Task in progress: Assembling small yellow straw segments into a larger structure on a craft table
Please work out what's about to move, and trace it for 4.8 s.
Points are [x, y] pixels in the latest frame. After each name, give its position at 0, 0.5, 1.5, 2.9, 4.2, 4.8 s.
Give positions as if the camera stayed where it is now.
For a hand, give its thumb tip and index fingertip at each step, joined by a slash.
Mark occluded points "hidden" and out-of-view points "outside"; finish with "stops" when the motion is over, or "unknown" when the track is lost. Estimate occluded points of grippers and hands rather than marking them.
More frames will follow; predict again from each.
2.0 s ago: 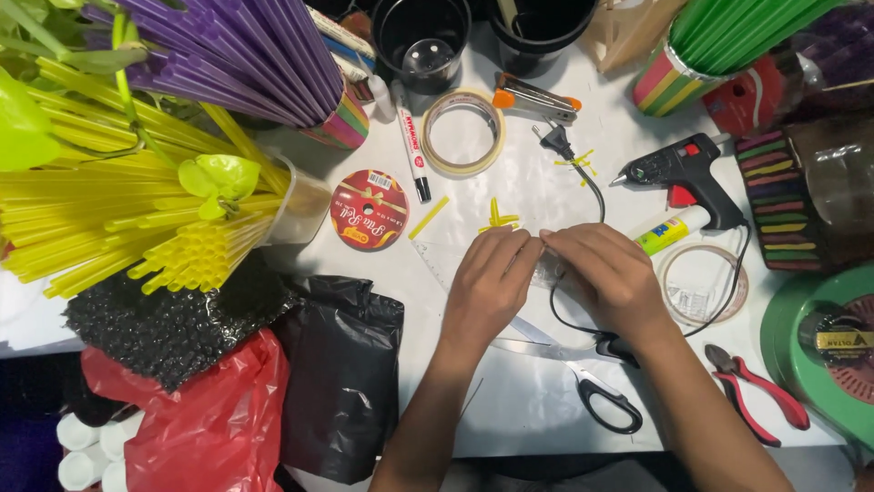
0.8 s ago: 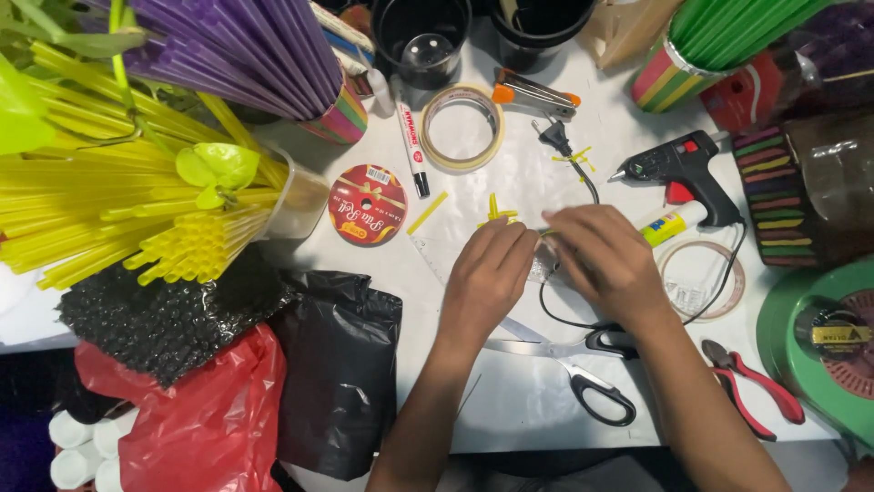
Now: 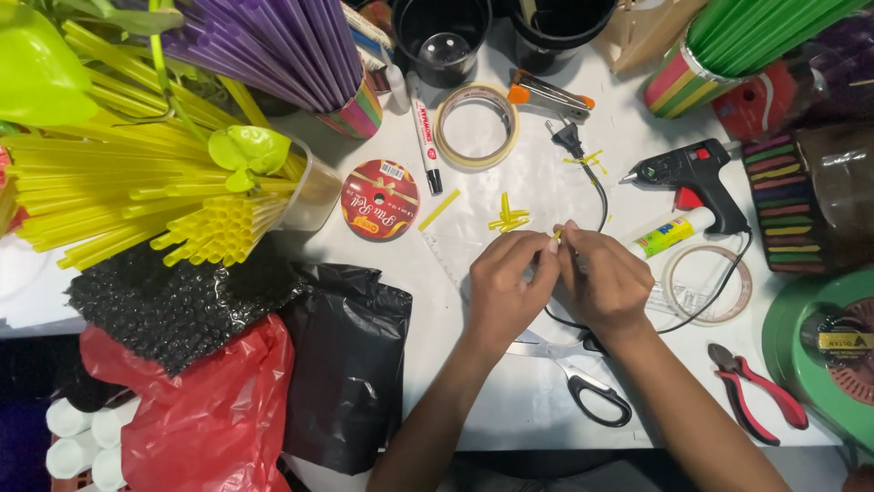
short yellow straw piece: [557, 235] [559, 231] [567, 240] [545, 228] [563, 245] [562, 254]
clear plastic straight ruler: [669, 298] [669, 298] [669, 298] [581, 244] [689, 276] [679, 269]
left hand: [551, 242]/[554, 244] [553, 241]/[550, 243] [560, 249]/[556, 250] [532, 238]/[532, 229] [557, 253]/[566, 247] [553, 249]/[556, 250]
right hand: [562, 231]/[566, 234] [611, 217]/[607, 207] [575, 241]/[572, 231] [590, 262]/[609, 242] [572, 248]/[546, 219] [565, 255]/[565, 198]

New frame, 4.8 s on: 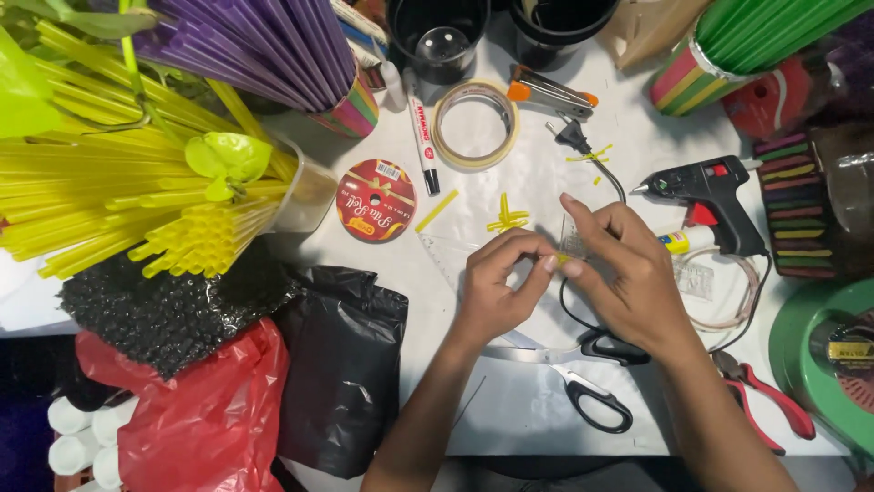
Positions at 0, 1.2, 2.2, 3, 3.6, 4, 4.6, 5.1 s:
short yellow straw piece: [561, 258] [568, 256] [568, 256] [560, 248] [563, 249] [568, 256] [564, 247] [579, 240]
clear plastic straight ruler: [683, 277] hidden [683, 297] [563, 220] [559, 228] [561, 231] [585, 221] [562, 224]
right hand: [565, 259]/[566, 200] [586, 251]/[547, 234] [571, 236]/[539, 255] [570, 240]/[571, 197] [564, 233]/[561, 225] [567, 235]/[566, 231] [610, 216]/[593, 214] [556, 238]/[564, 225]

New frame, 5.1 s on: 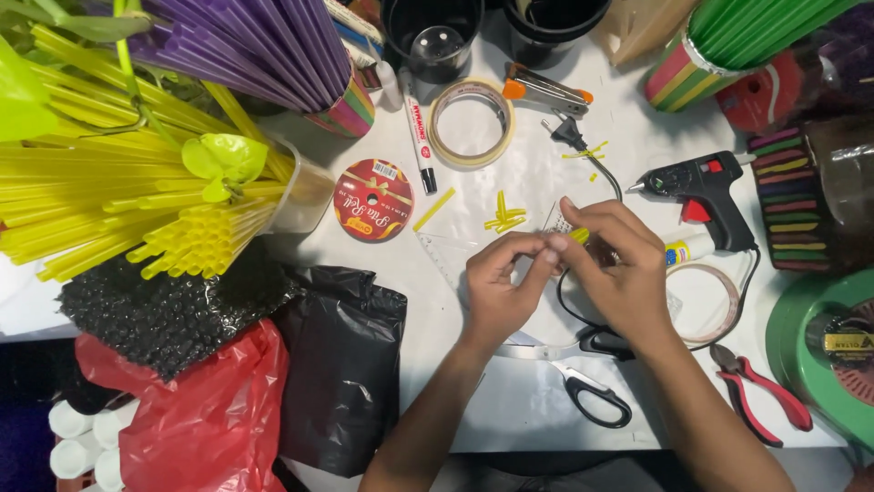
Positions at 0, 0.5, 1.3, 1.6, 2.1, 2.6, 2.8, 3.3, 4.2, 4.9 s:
short yellow straw piece: [576, 236] [567, 256] hidden hidden hidden hidden hidden [566, 255] [561, 238] [572, 241]
clear plastic straight ruler: [559, 221] [555, 230] [553, 231] [556, 230] [558, 236] [556, 234] [553, 233] [554, 236] [581, 207] [561, 225]
right hand: [553, 235]/[561, 222] [563, 236]/[555, 231] [550, 245]/[551, 229] [549, 252]/[558, 233] [553, 261]/[564, 244] [554, 259]/[557, 246] [553, 259]/[552, 245] [548, 267]/[560, 251] [628, 215]/[593, 194] [565, 242]/[566, 217]

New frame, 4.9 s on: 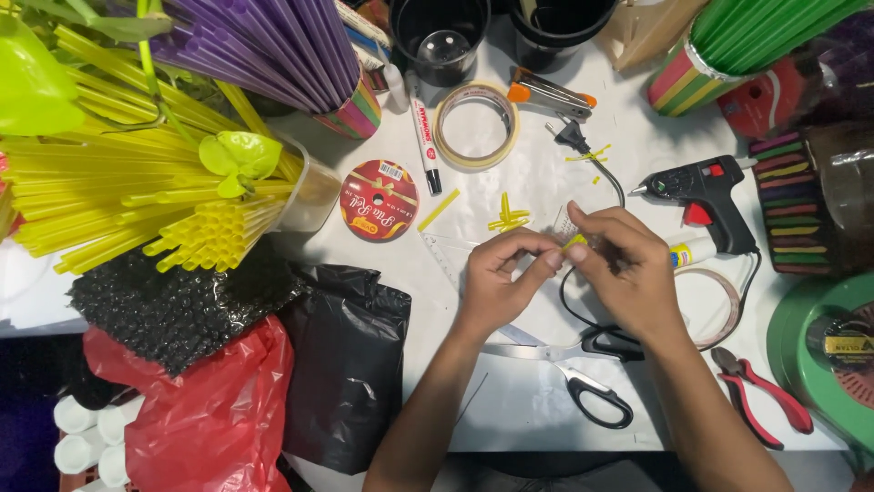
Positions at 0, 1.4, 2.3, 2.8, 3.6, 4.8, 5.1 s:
short yellow straw piece: [575, 242] hidden [565, 263] [581, 273] [558, 236] [578, 263] [577, 261]
clear plastic straight ruler: [564, 225] hidden hidden hidden [596, 284] stops
left hand: [560, 253]/[560, 251] [554, 244]/[557, 244] [563, 256]/[564, 252] [562, 271]/[563, 265] [544, 246]/[550, 243] [563, 264]/[567, 253] [565, 266]/[566, 249]
right hand: [568, 243]/[569, 218] [557, 261]/[547, 251] [568, 277]/[561, 265] [599, 262]/[571, 249] [585, 255]/[587, 205] [574, 266]/[577, 257] [576, 266]/[578, 256]

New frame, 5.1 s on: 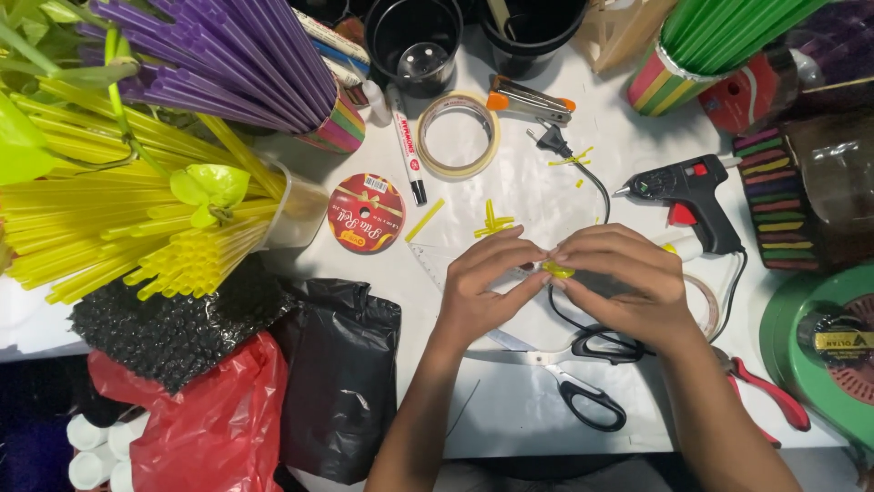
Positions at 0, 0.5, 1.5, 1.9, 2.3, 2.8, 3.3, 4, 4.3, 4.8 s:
short yellow straw piece: [557, 269] [561, 268] [552, 252] [558, 258] [563, 236] [534, 209] stops
short yellow straw piece: hidden hidden hidden hidden hidden hidden [494, 216] [541, 245] stops
left hand: [548, 273]/[547, 256] [546, 268]/[548, 260] [539, 259]/[537, 247] [548, 260]/[549, 248] [503, 234]/[512, 215] [488, 238]/[489, 217] [492, 223]/[484, 209] [534, 251]/[537, 240] [535, 252]/[536, 235] [532, 254]/[541, 244]
right hand: [555, 274]/[556, 265] [554, 272]/[559, 260] [578, 251]/[577, 240] [569, 255]/[578, 224] [574, 232]/[583, 209] [553, 206]/[552, 189] [562, 217]/[566, 212] [551, 244]/[546, 240] stops

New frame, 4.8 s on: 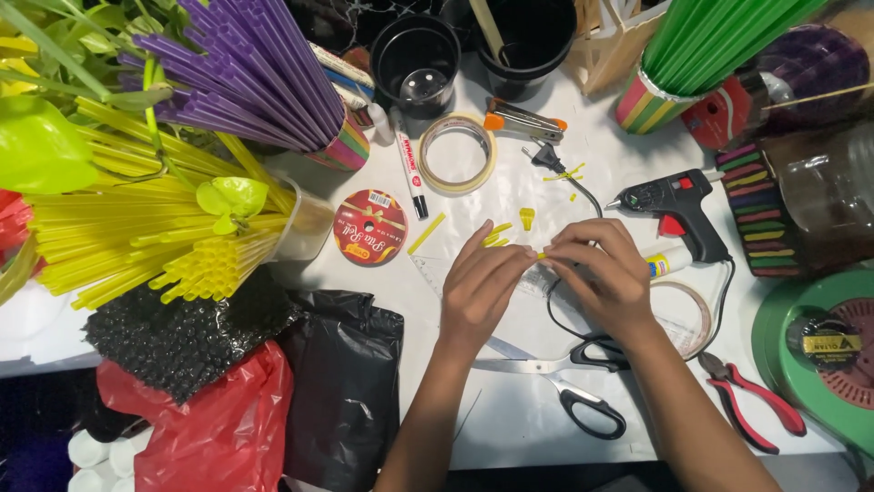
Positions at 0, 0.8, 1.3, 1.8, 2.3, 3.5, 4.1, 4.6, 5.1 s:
short yellow straw piece: [541, 256] [541, 255] [544, 254] [538, 257] [540, 267] [529, 267] [526, 266] [530, 253] [542, 265]
left hand: [530, 263]/[538, 252] [533, 263]/[535, 252] [531, 266]/[537, 254] [527, 267]/[536, 257] [530, 270]/[535, 259] [533, 273]/[534, 265] [534, 268]/[529, 265] [522, 258]/[523, 255] [545, 277]/[539, 273]
right hand: [548, 253]/[545, 248] [551, 248]/[548, 254] [551, 248]/[546, 258] [547, 254]/[542, 256] [541, 273]/[555, 269] [545, 267]/[545, 265] [541, 265]/[545, 262] [540, 263]/[541, 259] [551, 261]/[553, 270]

